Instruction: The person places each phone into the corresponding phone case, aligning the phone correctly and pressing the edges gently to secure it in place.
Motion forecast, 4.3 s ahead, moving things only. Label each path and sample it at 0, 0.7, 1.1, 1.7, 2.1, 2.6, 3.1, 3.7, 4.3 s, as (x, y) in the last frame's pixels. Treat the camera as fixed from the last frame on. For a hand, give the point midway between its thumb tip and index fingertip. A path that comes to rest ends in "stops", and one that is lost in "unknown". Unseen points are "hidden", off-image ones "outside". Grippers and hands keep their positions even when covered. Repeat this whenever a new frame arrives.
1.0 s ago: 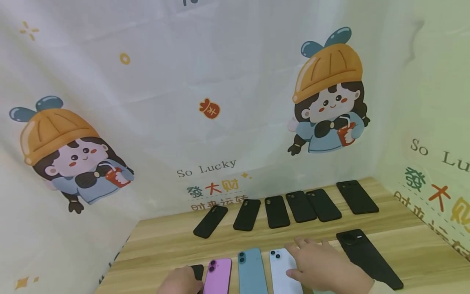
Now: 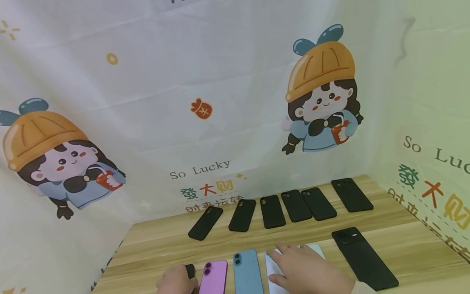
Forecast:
black phone: (189, 278) (215, 257) (250, 240) (264, 223) (276, 208) (270, 217) (275, 217) (280, 217) (279, 218)
left hand: (190, 272) (211, 226) (242, 208) (244, 198) (255, 202) (255, 202) (258, 201) (260, 201) (245, 198)
right hand: (262, 259) (245, 246) (246, 223) (263, 208) (277, 192) (271, 197) stops

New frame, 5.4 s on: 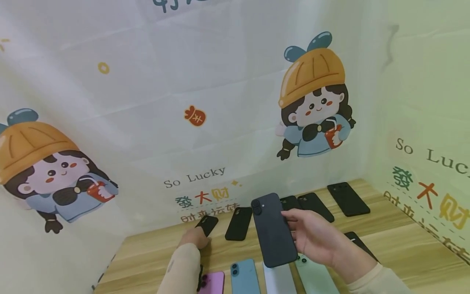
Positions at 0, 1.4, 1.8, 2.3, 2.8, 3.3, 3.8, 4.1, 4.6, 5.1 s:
black phone case: (205, 229) (228, 208) (256, 231) (269, 232) (271, 228) (272, 228) (269, 228) (273, 230) (273, 233) (274, 236)
left hand: (202, 231) (224, 197) (247, 212) (254, 215) (245, 213) (252, 219) (251, 221) (254, 222) stops
right hand: (268, 208) (269, 206) (268, 205) (262, 211) (262, 212) (264, 212) (265, 219) (271, 227) (273, 231) (273, 232)

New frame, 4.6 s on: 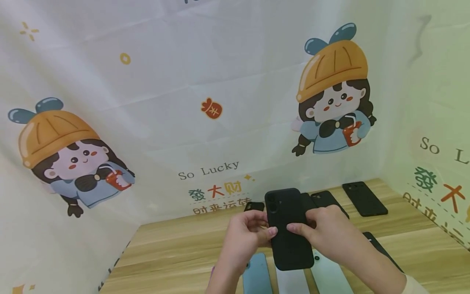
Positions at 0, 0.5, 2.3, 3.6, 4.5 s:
black phone: (289, 229) (289, 232) (303, 229) (281, 200) (278, 200)
black phone case: (289, 229) (289, 232) (303, 228) (281, 199) (278, 200)
left hand: (269, 219) (268, 220) (254, 219) (249, 207) (244, 207)

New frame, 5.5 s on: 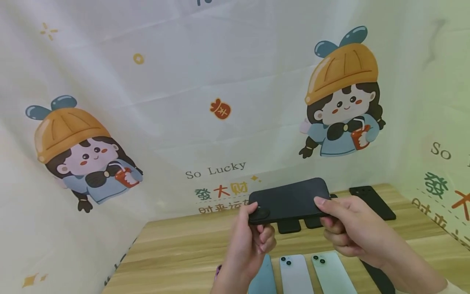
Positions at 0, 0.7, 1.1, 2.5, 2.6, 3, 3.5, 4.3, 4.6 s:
black phone: (289, 201) (279, 217) (285, 259) (289, 195) (288, 195) (286, 199) (287, 197) (289, 196) (286, 218)
black phone case: (289, 200) (279, 217) (285, 259) (289, 195) (288, 195) (286, 198) (287, 196) (289, 196) (286, 218)
left hand: (251, 210) (240, 207) (256, 222) (254, 207) (254, 208) (250, 208) (250, 208) (257, 207) (259, 199)
right hand: (314, 211) (306, 240) (297, 231) (301, 195) (300, 196) (296, 198) (297, 197) (300, 197) (300, 204)

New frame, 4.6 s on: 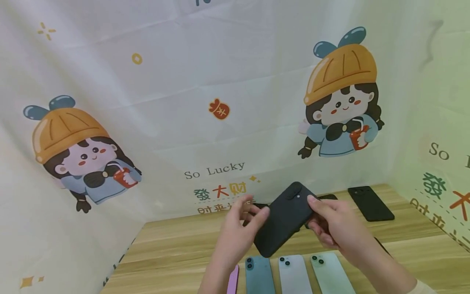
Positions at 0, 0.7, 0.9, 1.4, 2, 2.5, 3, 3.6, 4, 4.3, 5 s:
black phone: (284, 219) (279, 238) (273, 235) (258, 232) (204, 267) (196, 281) (193, 280) stops
black phone case: (284, 219) (279, 238) (273, 235) (258, 232) (204, 267) (196, 281) (193, 280) stops
pink phone: hidden hidden hidden (228, 283) (228, 283) (228, 283) (228, 283) (230, 277) (230, 278) (227, 270) (274, 244)
left hand: (258, 199) (273, 222) (270, 220) (254, 215) (204, 248) (195, 276) (209, 272) (227, 278) (226, 278) (226, 260) (263, 223)
right hand: (299, 205) (286, 218) (282, 217) (278, 220) (272, 229) (274, 231) (275, 232) (272, 247) (271, 251) (271, 252) (269, 238)

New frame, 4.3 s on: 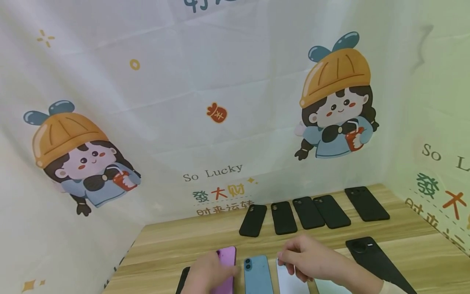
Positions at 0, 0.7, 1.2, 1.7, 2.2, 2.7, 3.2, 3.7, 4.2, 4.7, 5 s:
pink phone: (225, 270) (270, 244) (276, 238) (284, 231) (284, 233) (292, 227) (290, 232) (290, 233) (289, 234) (296, 229) (295, 228)
black phone case: (253, 220) (253, 220) (253, 220) (253, 220) (253, 220) (253, 220) (253, 217) (253, 223) (245, 216) (271, 220) (278, 224)
left hand: (225, 261) (261, 223) (265, 220) (264, 221) (266, 222) (246, 215) (246, 219) (251, 223) (244, 211) (272, 222) (276, 220)
right hand: (269, 252) (266, 239) (273, 229) (283, 221) (284, 219) (290, 216) (288, 220) (287, 221) (287, 221) (286, 216) (281, 216)

